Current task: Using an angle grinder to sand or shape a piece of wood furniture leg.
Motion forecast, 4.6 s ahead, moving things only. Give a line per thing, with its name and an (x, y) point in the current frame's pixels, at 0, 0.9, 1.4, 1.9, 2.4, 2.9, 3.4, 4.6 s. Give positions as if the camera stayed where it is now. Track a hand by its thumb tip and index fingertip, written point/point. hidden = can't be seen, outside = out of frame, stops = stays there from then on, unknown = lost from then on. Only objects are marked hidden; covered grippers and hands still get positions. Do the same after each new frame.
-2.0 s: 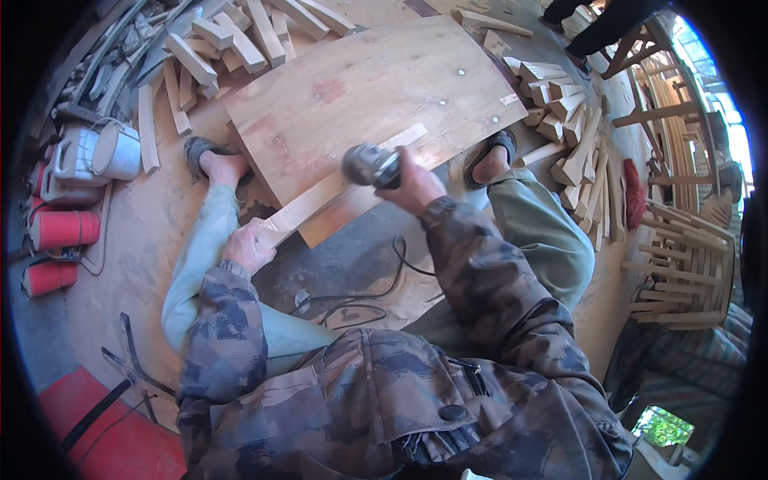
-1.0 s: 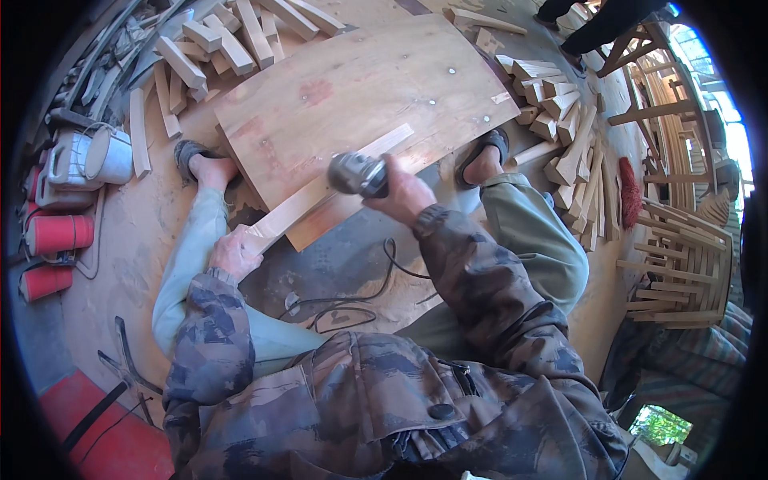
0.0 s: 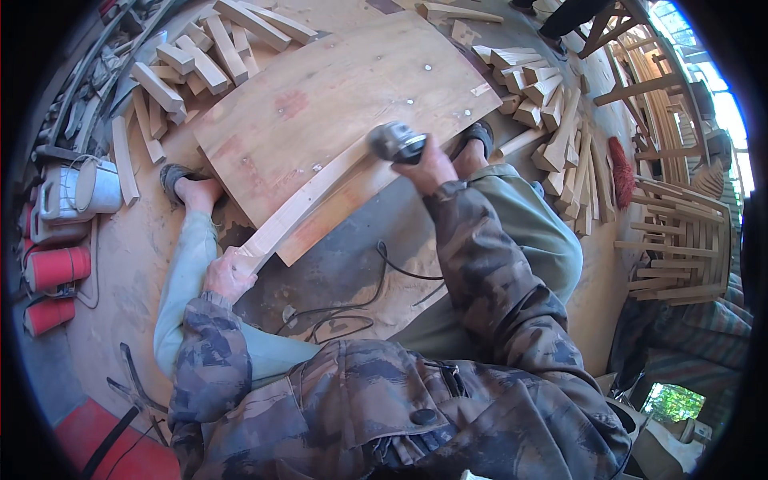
grey and black angle grinder: (398, 144) (417, 146) (424, 136) (300, 223) (378, 174) (297, 220) (394, 146) (336, 187)
left hand: (251, 279)/(239, 255) (249, 278)/(238, 254) (253, 268)/(243, 247) (256, 263)/(249, 239) (262, 263)/(254, 240) (259, 267)/(250, 243) (256, 270)/(246, 246) (251, 276)/(238, 255)
right hand: (392, 170)/(419, 141) (410, 171)/(437, 143) (416, 159)/(443, 140) (308, 249)/(323, 199) (371, 201)/(401, 166) (308, 247)/(323, 194) (386, 172)/(419, 148) (350, 207)/(365, 170)

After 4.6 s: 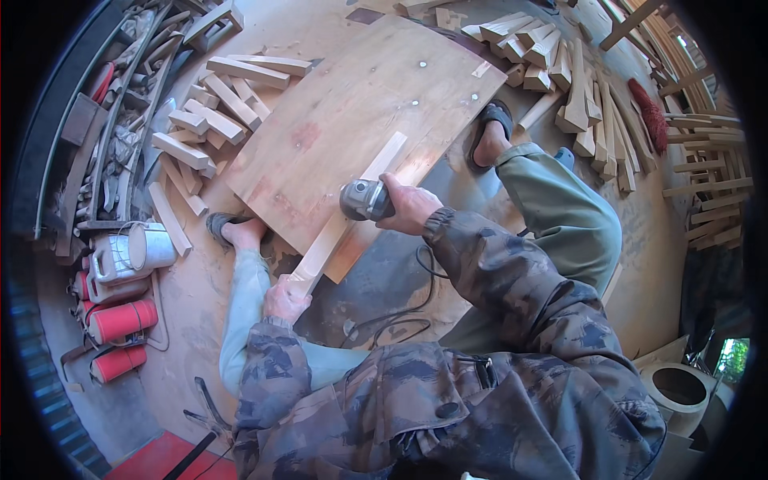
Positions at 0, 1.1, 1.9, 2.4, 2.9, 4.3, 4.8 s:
grey and black angle grinder: (368, 200) (386, 194) (379, 194) (374, 182) (350, 224) (383, 186) (363, 204)
tapered wooden furniture leg: (340, 220) (343, 209) (348, 215) (343, 220) (357, 209) (353, 212) (351, 215)
left hand: (308, 296)/(293, 278) (314, 285)/(285, 258) (316, 293)/(289, 264) (317, 290)/(291, 265) (316, 292)/(290, 268) (316, 292)/(289, 271) (319, 287)/(292, 264)
right hand: (385, 216)/(391, 178) (388, 221)/(405, 174) (389, 220)/(401, 167) (383, 207)/(399, 162) (368, 247)/(369, 196) (397, 209)/(404, 164) (375, 226)/(382, 177)

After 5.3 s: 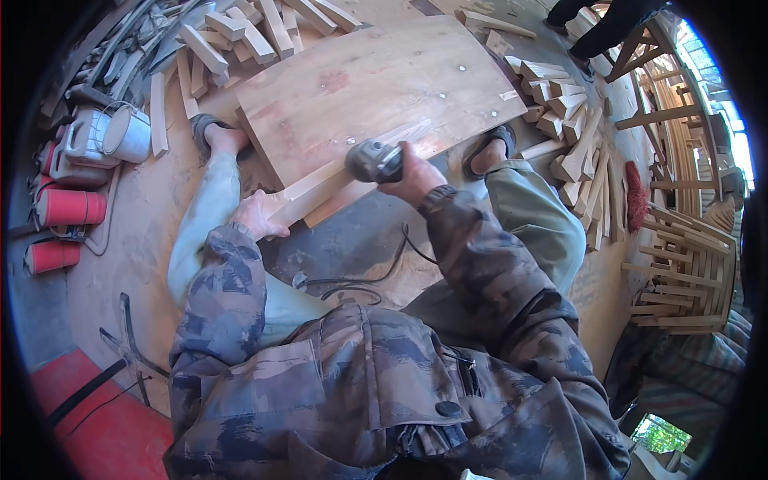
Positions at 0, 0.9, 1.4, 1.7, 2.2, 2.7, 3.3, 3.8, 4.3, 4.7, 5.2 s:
grey and black angle grinder: (377, 162) (389, 148) (371, 161) (442, 129) (336, 192) (438, 132) (416, 136) (346, 165) (446, 125) (362, 163) (398, 147)
left hand: (284, 235)/(264, 204) (283, 236)/(262, 210) (282, 234)/(262, 207) (282, 237)/(263, 206) (288, 234)/(270, 205) (289, 233)/(267, 200) (279, 228)/(267, 198) (275, 224)/(264, 198) (283, 233)/(263, 181) (285, 233)/(271, 183) (280, 235)/(272, 191)
right hand: (383, 188)/(404, 144) (397, 172)/(418, 145) (381, 183)/(399, 152) (438, 148)/(464, 129) (345, 214)/(361, 178) (430, 153)/(458, 137) (411, 159)/(436, 135) (356, 192)/(375, 153) (433, 142)/(462, 137) (363, 190)/(390, 146) (395, 171)/(424, 136)

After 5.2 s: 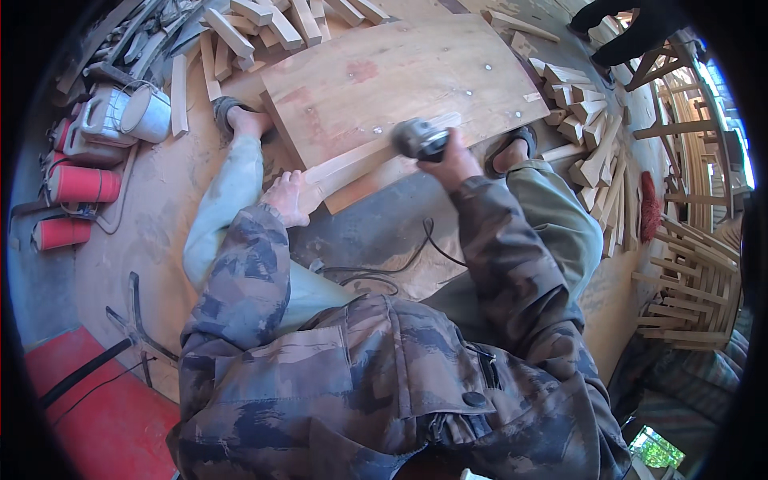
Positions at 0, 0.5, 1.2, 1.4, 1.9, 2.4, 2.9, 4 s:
grey and black angle grinder: (422, 140) (378, 155) (462, 125) (461, 126) (426, 138) (376, 156) (457, 129) (470, 124)
right hand: (418, 163)/(448, 131) (381, 181)/(406, 141) (458, 145)/(488, 129) (452, 146)/(484, 130) (428, 164)/(451, 132) (384, 179)/(407, 145) (452, 150)/(480, 130) (463, 143)/(492, 127)

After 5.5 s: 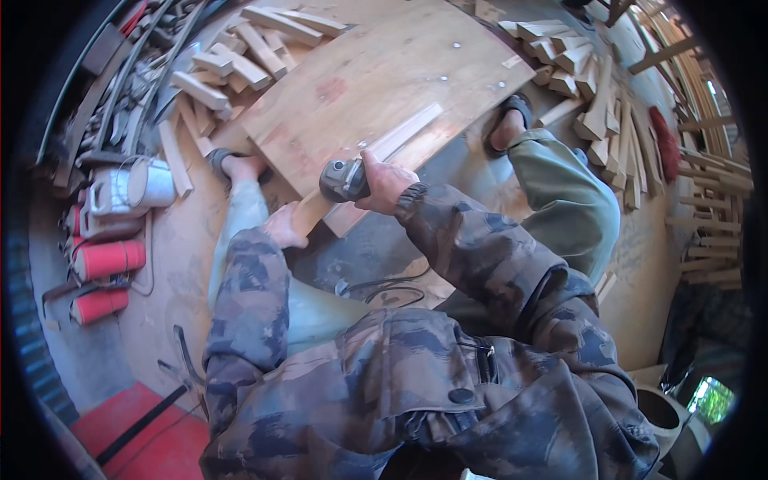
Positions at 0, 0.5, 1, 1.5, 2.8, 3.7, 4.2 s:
grey and black angle grinder: (347, 180) (452, 108) (390, 147) (387, 144) (367, 170) (448, 107) (404, 133)
right hand: (360, 202)/(369, 158) (447, 130)/(472, 105) (403, 171)/(416, 132) (396, 169)/(415, 132) (384, 190)/(397, 151) (447, 129)/(471, 107) (405, 160)/(428, 122)

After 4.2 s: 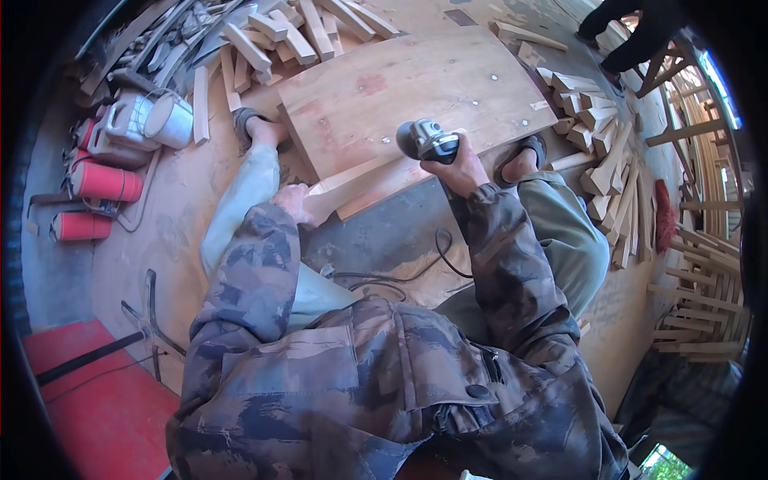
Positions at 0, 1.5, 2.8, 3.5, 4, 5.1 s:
grey and black angle grinder: (430, 142) (369, 173) (468, 141) (485, 139) (473, 138) (481, 136)
right hand: (424, 165)/(453, 139) (379, 197)/(401, 164) (464, 163)/(489, 147) (478, 159)/(503, 146) (471, 160)/(496, 144) (472, 155)/(499, 143)

